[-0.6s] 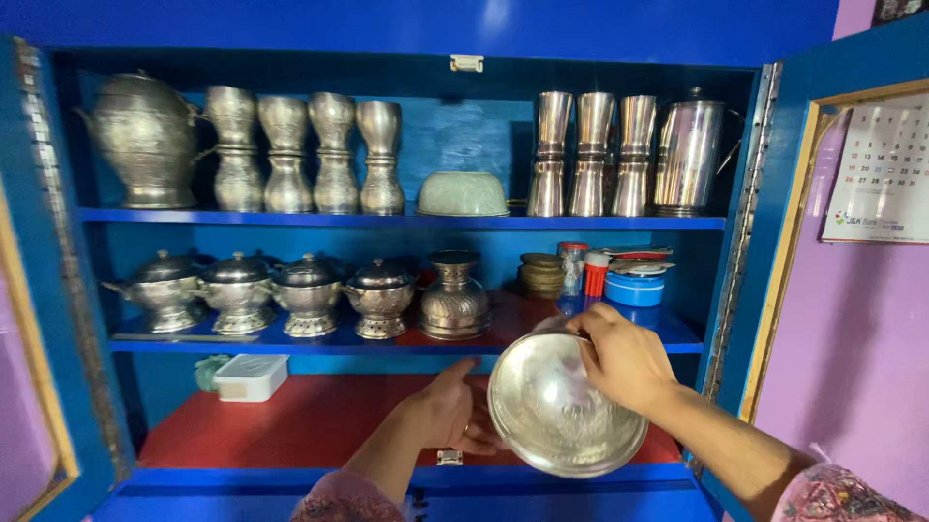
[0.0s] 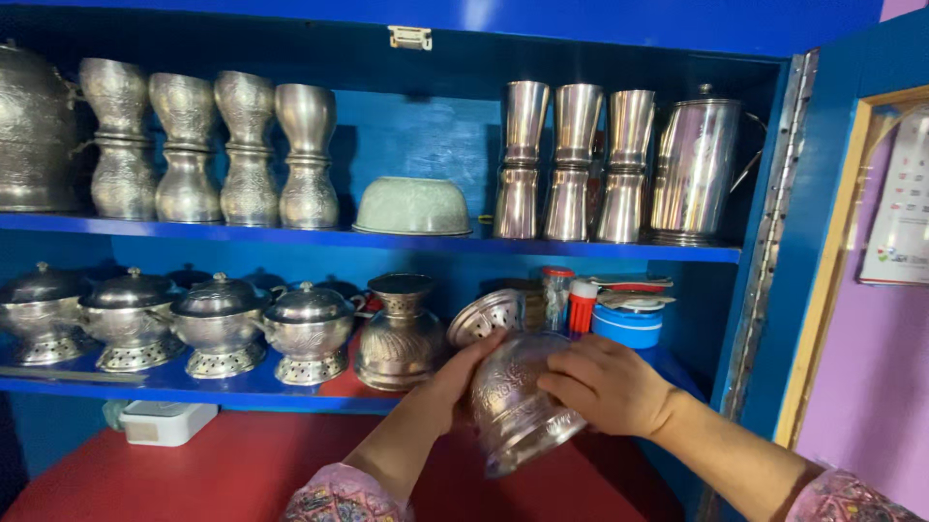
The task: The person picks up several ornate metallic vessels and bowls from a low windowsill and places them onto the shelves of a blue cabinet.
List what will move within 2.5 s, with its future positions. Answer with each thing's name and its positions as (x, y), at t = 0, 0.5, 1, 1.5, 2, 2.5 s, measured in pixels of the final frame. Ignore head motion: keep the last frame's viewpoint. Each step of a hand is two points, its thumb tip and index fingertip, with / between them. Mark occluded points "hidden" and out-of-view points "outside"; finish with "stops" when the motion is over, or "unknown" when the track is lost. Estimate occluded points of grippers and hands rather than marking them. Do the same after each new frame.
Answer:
ornate engraved metal pedestal bowl: (517, 389) (523, 337) (523, 340) (519, 347) (516, 343) (509, 343)
left hand: (498, 327)/(534, 348) (530, 302)/(510, 297) (538, 311)/(512, 303) (535, 322)/(511, 311) (477, 362)/(460, 326) (439, 358)/(377, 329)
right hand: (558, 398)/(542, 382) (583, 389)/(572, 338) (543, 363)/(556, 312) (536, 372)/(547, 324) (531, 370)/(550, 317) (529, 365)/(546, 318)

